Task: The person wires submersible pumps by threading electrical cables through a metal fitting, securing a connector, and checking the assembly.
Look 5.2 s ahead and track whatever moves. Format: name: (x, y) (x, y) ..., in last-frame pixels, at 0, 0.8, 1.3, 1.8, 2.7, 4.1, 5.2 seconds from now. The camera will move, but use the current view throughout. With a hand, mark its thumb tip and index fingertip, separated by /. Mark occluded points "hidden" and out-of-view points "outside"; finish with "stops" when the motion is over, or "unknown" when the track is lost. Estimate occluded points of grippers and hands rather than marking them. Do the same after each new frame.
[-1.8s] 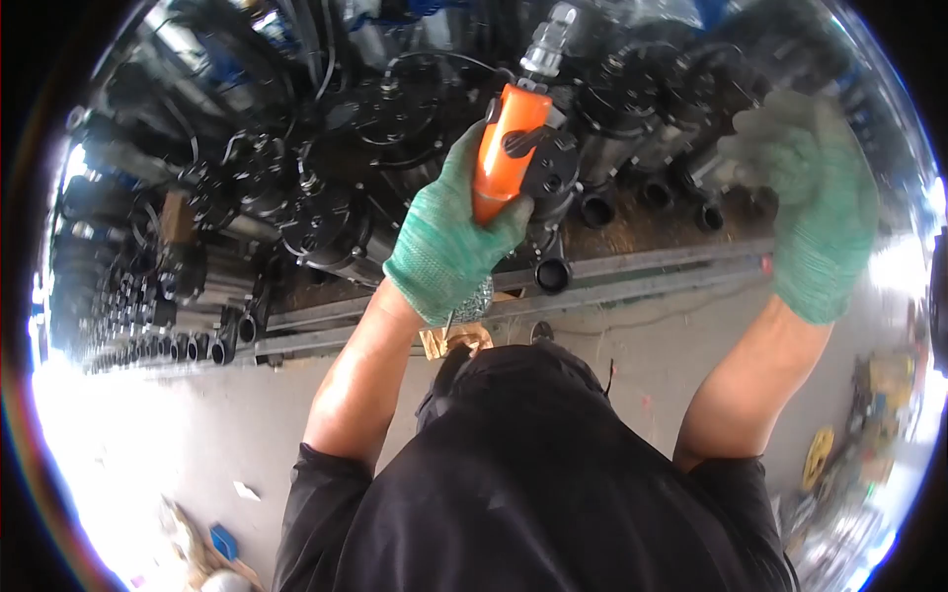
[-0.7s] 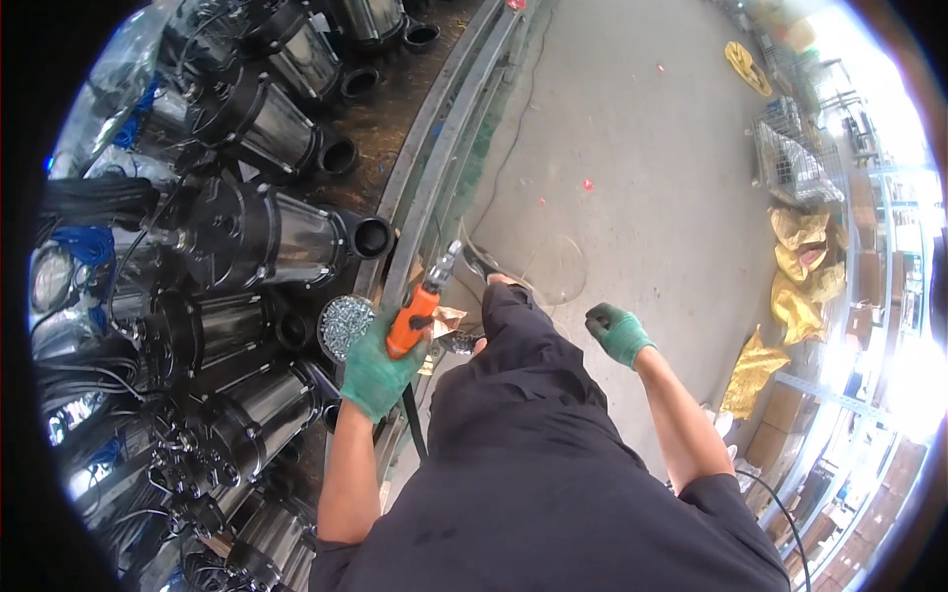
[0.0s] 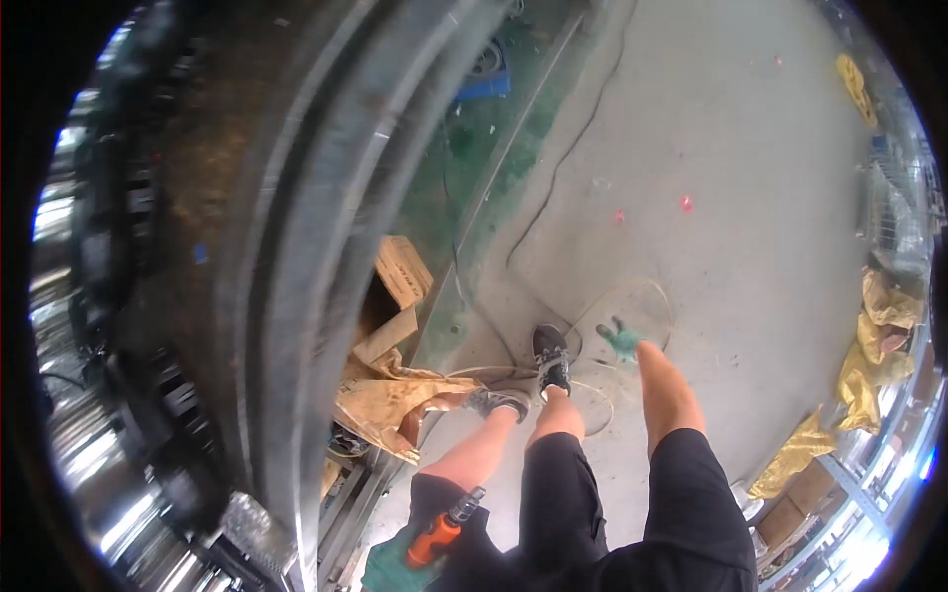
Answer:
orange pneumatic screwdriver: (436, 539) (545, 431) (595, 382) (483, 442) (491, 580) (383, 555) (483, 310)
translucent yellowish air hose: (637, 289) (617, 387) (631, 355) (535, 409) (570, 441) (814, 497) hidden
metal quick-connect fitting: (470, 502) (576, 395) (616, 325) (454, 369) (522, 546) (383, 523) (542, 183)
left hand: (446, 557)/(425, 520) (553, 467)/(551, 422) (605, 431)/(609, 393) (496, 475)/(512, 437) outside/(503, 585) (398, 569)/(392, 554) (522, 337)/(509, 350)
right hand: (597, 350)/(612, 317) (655, 387)/(660, 385) (704, 395)/(696, 360) (539, 458)/(522, 432) outside/(617, 575) unknown

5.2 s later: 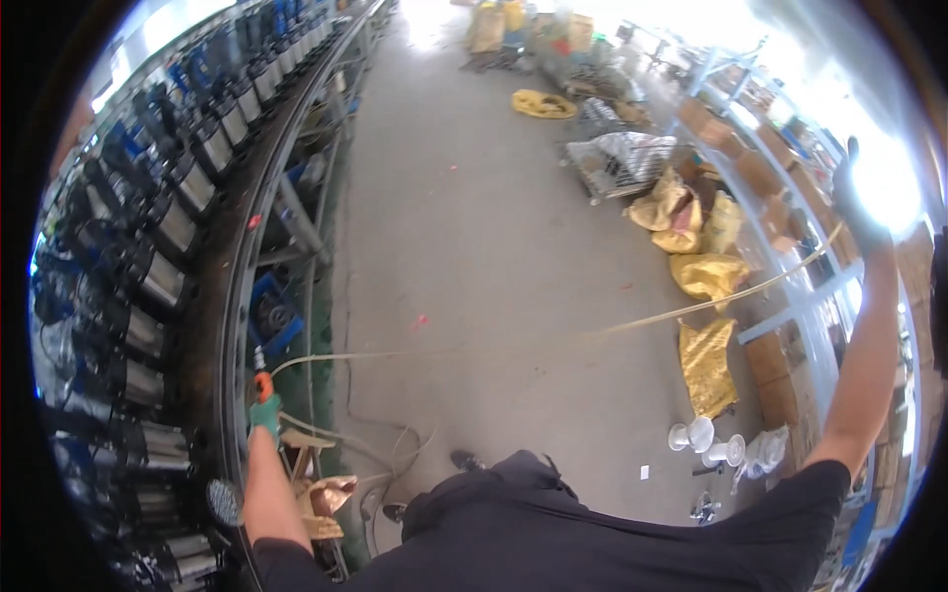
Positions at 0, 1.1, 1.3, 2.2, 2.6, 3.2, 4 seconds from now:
orange pneumatic screwdriver: (264, 388) (287, 404) (291, 397) (308, 335) (298, 351) (238, 393) (250, 410)
translucent yellowish air hose: (652, 318) (518, 319) (511, 317) (520, 346) (506, 303) (397, 334) (502, 363)
metal quick-connect fitting: (259, 358) (280, 376) (286, 368) (315, 306) (305, 320) (231, 353) (239, 371)
left hand: (275, 392)/(278, 399) (289, 416)/(288, 421) (306, 406)/(303, 408) (316, 354)/(309, 348) (309, 367)/(301, 362) (260, 401)/(257, 403) (264, 418)/(261, 414)
right hand: (844, 147)/(840, 171) (668, 320)/(654, 338) (639, 321)/(621, 345) (584, 308)/(596, 326) (618, 396)/(606, 339) (696, 308)/(694, 305) (578, 382)/(594, 397)

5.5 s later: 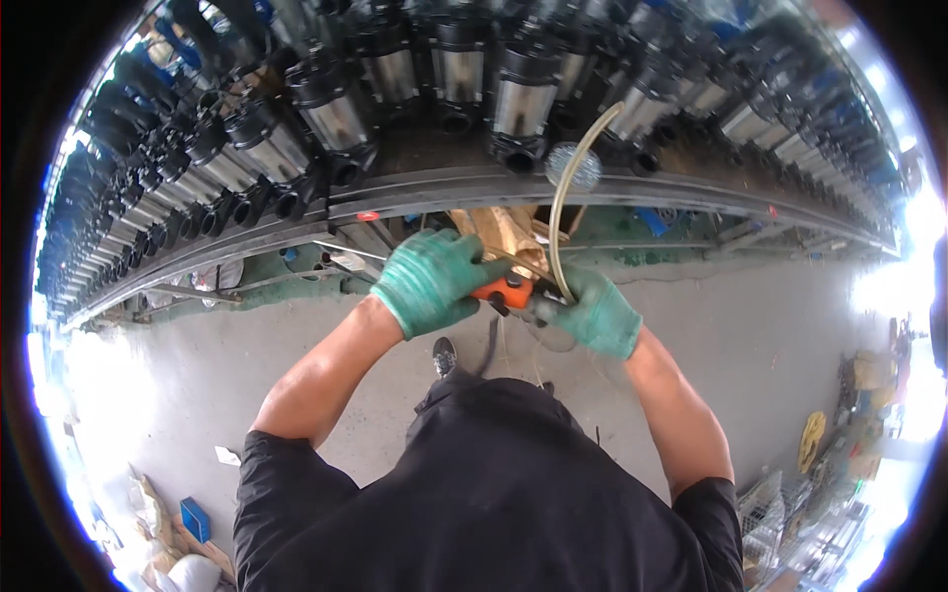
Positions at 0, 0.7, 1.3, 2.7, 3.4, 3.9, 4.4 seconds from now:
orange pneumatic screwdriver: (504, 290) (451, 192) (453, 179) stops
translucent yellowish air hose: (560, 200) (609, 229) (590, 253) (363, 375) (267, 328) (268, 284) (308, 212)
metal quick-connect fitting: (545, 308) hidden hidden (348, 409) (264, 375) (257, 338) hidden
left hand: (468, 302)/(503, 265) (435, 206)/(450, 182) (473, 235)/(484, 218) (333, 410)/(348, 391) (254, 383)/(278, 380) (273, 337)/(263, 310) (258, 292)/(266, 283)
right hand: (535, 305)/(541, 295) (630, 290)/(633, 300) (579, 305)/(573, 304) (354, 416)/(371, 409) (269, 381)/(279, 372) (270, 325)/(274, 313) (281, 302)/(283, 268)

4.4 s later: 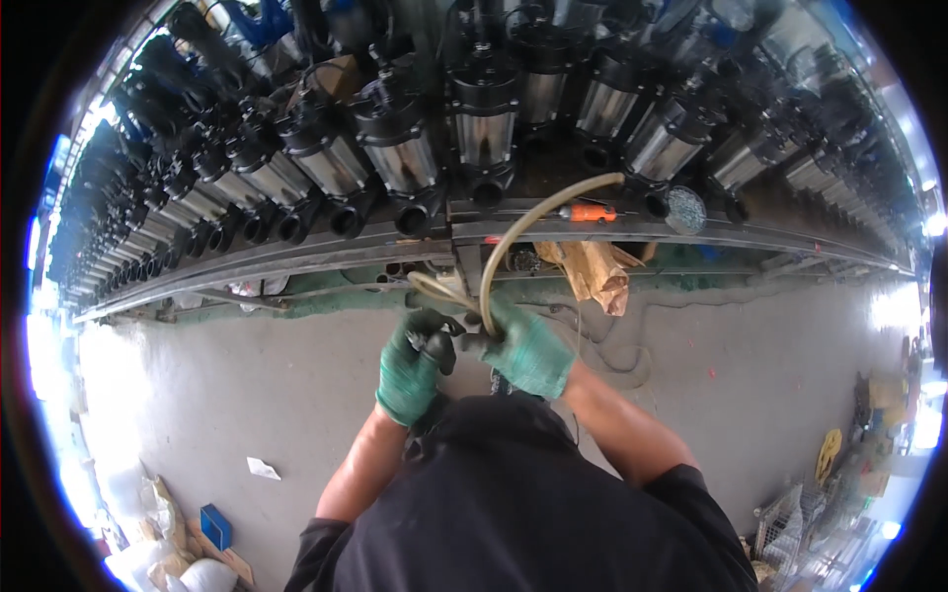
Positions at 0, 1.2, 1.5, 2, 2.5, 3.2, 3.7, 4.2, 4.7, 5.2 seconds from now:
translucent yellowish air hose: (504, 244) (420, 318) (427, 316) (413, 314) (416, 280) (429, 262) (442, 216) (403, 261) (416, 242) (398, 241)
metal quick-connect fitting: hidden (301, 292) (305, 297) (305, 296) (318, 283) (337, 259) (330, 250) (365, 208) (328, 247) (337, 255)
left hand: (439, 336)/(441, 322) (314, 297)/(336, 283) (325, 303)/(342, 283) (329, 289)/(340, 274) (337, 261)/(342, 238) (360, 241)/(366, 225) (354, 235)/(365, 215) (347, 211)/(367, 189) (346, 223)/(360, 197) (350, 232)/(363, 209)
right hand: (467, 347)/(463, 305) (542, 326)/(563, 305) (553, 327)/(570, 307) (544, 301)/(542, 277) (545, 280)/(511, 252) (495, 271)/(490, 249) (478, 266)/(485, 251) (459, 300)/(444, 264) (470, 274)/(464, 240) (460, 256)/(427, 230)

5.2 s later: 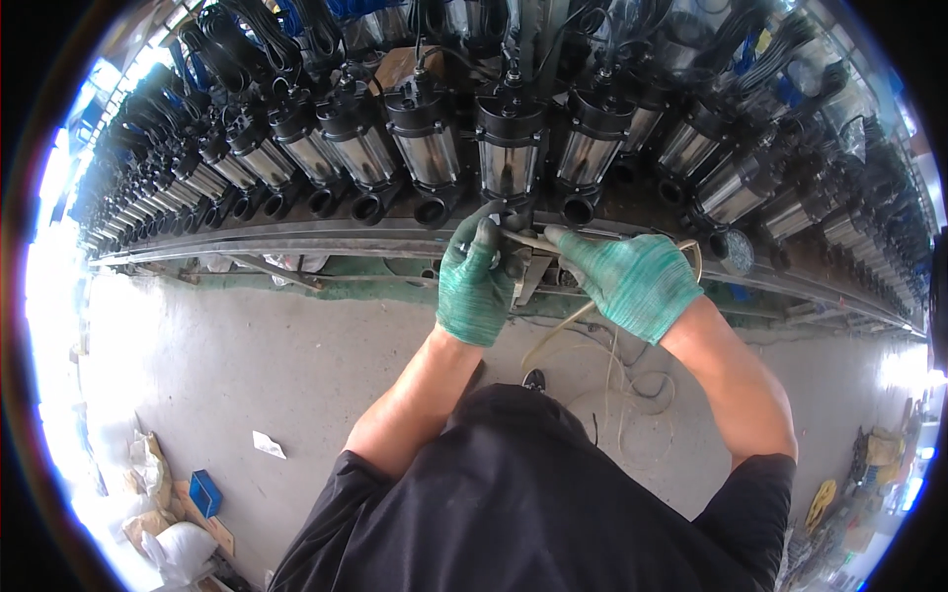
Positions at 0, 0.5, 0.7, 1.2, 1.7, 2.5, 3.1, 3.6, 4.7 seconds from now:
translucent yellowish air hose: (533, 243) (561, 208) (580, 190) (550, 228) (543, 259) (651, 247) (587, 272) (575, 265) (605, 315)
left hand: (485, 225)/(496, 204) (476, 225)/(475, 206) (535, 241)/(549, 238) (550, 255)/(557, 239) (531, 221)/(538, 251) (495, 163)/(510, 197) (574, 271)/(577, 297) (582, 296)/(575, 302) (535, 324)/(542, 329)
right hand: (591, 267)/(564, 238) (583, 249)/(597, 242) (593, 231)/(607, 232) (581, 263)/(591, 257) (577, 291)/(575, 271) (612, 326)/(596, 335) (571, 331)/(559, 343) (559, 334)/(549, 325) (581, 353)/(581, 345)

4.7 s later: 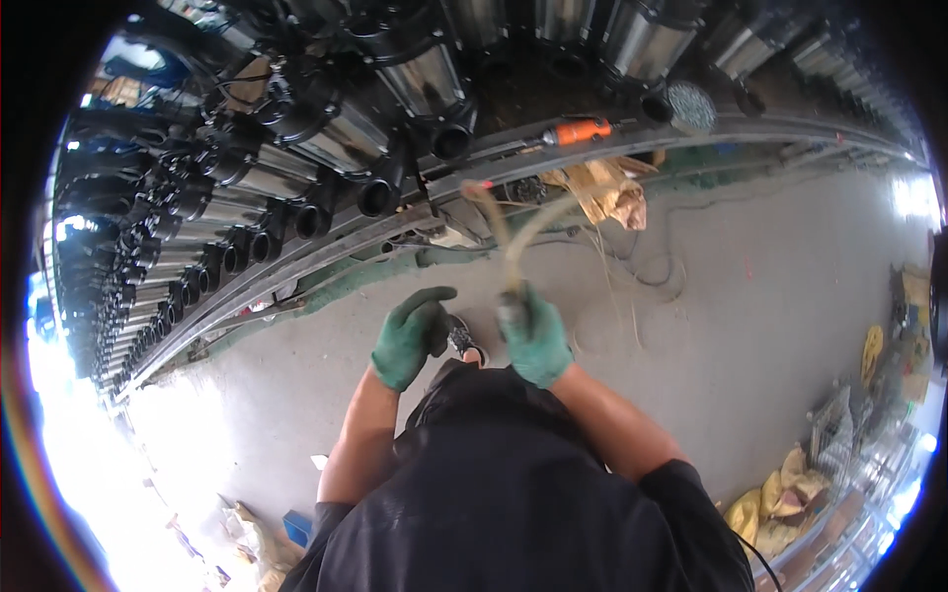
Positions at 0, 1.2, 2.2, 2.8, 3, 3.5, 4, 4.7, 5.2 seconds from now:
translucent yellowish air hose: (514, 252) (742, 357) (665, 391) (575, 499) (557, 514) (497, 492) (316, 482) (261, 525) (251, 554)
left hand: (430, 299)/(448, 296) (511, 100)/(518, 81) (582, 154)/(588, 140) (500, 488)/(545, 510) (510, 491)/(541, 505) (410, 507)/(426, 507) (250, 458)/(253, 447) (232, 529)/(234, 525) (241, 559)/(240, 552)
right hand: (496, 312)/(499, 298) (716, 396)/(694, 401) (644, 411)/(629, 400) (518, 492)/(515, 475) (507, 517)/(514, 499) (419, 533)/(431, 525) (366, 508)/(369, 490) (419, 493)/(421, 489) (408, 480)/(411, 477)

